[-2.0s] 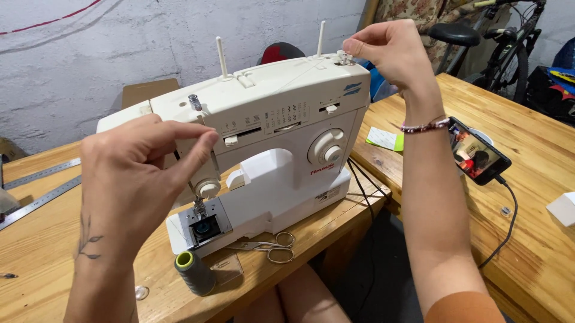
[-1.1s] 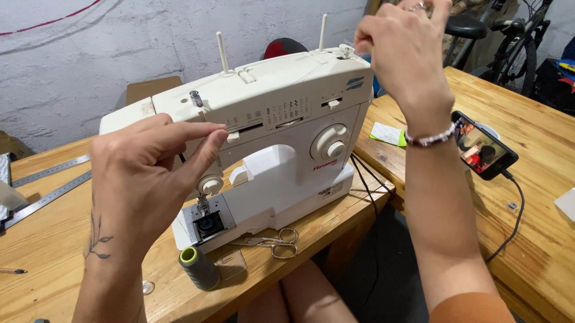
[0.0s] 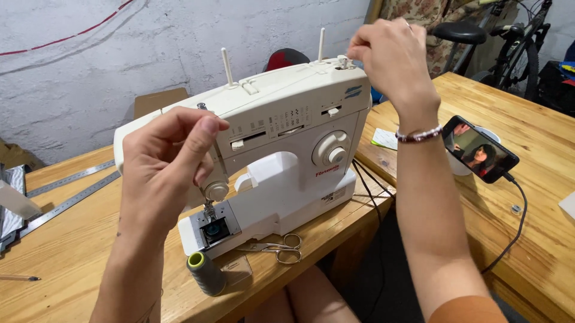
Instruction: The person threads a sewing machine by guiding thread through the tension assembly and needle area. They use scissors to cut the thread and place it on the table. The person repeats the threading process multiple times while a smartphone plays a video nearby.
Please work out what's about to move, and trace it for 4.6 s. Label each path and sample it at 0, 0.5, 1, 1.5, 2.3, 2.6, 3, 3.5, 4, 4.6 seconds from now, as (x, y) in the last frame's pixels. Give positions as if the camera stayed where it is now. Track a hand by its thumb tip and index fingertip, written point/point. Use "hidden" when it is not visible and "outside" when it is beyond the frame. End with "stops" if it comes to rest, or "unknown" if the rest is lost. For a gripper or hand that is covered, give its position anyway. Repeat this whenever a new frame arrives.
thin gray thread strand: (283, 86) (281, 92) (280, 94) (269, 96) (258, 97) stops
left hand: (213, 122)/(223, 131) (217, 125)/(230, 134) (220, 127)/(233, 139) (195, 131)/(210, 155) (151, 115)/(174, 139) (158, 118)/(179, 143) (160, 119)/(177, 149) (158, 121)/(175, 149) (159, 123)/(175, 149) (156, 117)/(180, 146)
right hand: (350, 48)/(350, 59) (360, 104)/(356, 101) (305, 117)/(318, 95) (366, 92)/(363, 90) (360, 70)/(356, 71) (360, 73)/(357, 73) (364, 67)/(360, 68) (371, 65)/(367, 67) stops

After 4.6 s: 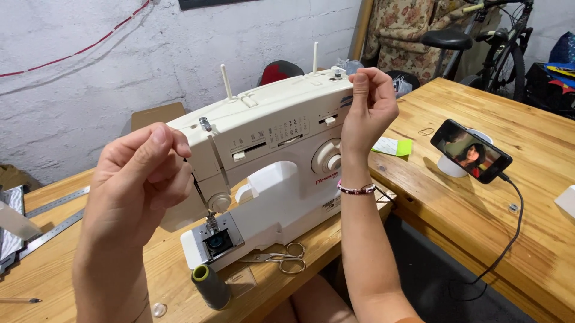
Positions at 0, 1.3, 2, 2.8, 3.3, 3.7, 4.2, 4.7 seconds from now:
thin gray thread strand: (261, 111) (267, 109) (271, 110) stops
left hand: (162, 132)/(184, 160) (171, 128)/(193, 154) (183, 132)/(205, 157) (191, 134)/(206, 160) stops

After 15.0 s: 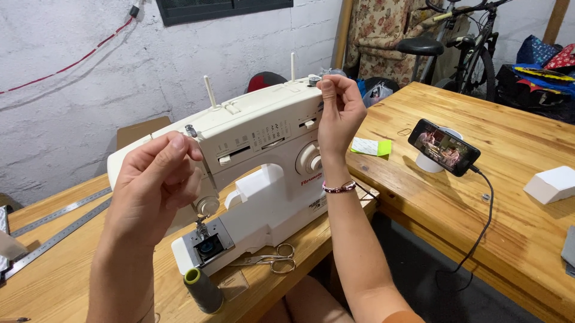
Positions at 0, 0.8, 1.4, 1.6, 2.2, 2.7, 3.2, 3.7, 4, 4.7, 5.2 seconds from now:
thin gray thread strand: (256, 118) (256, 118) (256, 118) (256, 118) (257, 118) (257, 118) (257, 119) (258, 119) (268, 139) (268, 145) (257, 147)
left hand: (179, 139)/(195, 164) (180, 139)/(196, 163) (178, 138)/(195, 163) (178, 139)/(195, 163) (180, 140)/(196, 163) (181, 140)/(197, 163) (183, 140)/(197, 165) (183, 141)/(199, 163) (219, 190)/(217, 219) (214, 208)/(214, 221) (204, 201)/(203, 211)
right hand: (327, 80)/(325, 79) (327, 80)/(324, 79) (327, 81)/(324, 79) (327, 80)/(325, 79) (329, 78)/(326, 77) (329, 78)/(326, 77) (329, 78)/(326, 77) (329, 79)/(326, 78) (334, 90)/(334, 79) (315, 83)/(309, 85) (284, 249)/(289, 248)

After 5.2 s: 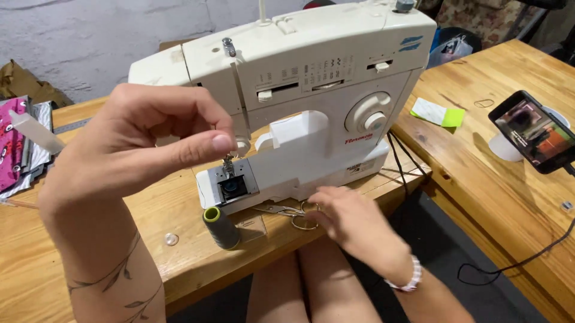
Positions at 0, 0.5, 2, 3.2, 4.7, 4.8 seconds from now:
metal scissors: (293, 213) (300, 210) (345, 236) (428, 141) (318, 233) (282, 250)
small thread bobbin: (404, 5) (404, 5) (404, 5) (404, 5) hidden (27, 233)
thin gray thread strand: (314, 81) (312, 46) hidden hidden hidden hidden
left hand: (230, 143)/(228, 154) (193, 68)/(209, 88) (252, 135)/(259, 130) (409, 28)/(388, 16) (106, 151)/(78, 124) (56, 232)/(36, 212)
right hand: (311, 209)/(316, 208) (324, 215)/(326, 221) (358, 260)/(375, 263) (424, 163)/(407, 195) (331, 249)/(345, 256) (305, 274)/(320, 274)

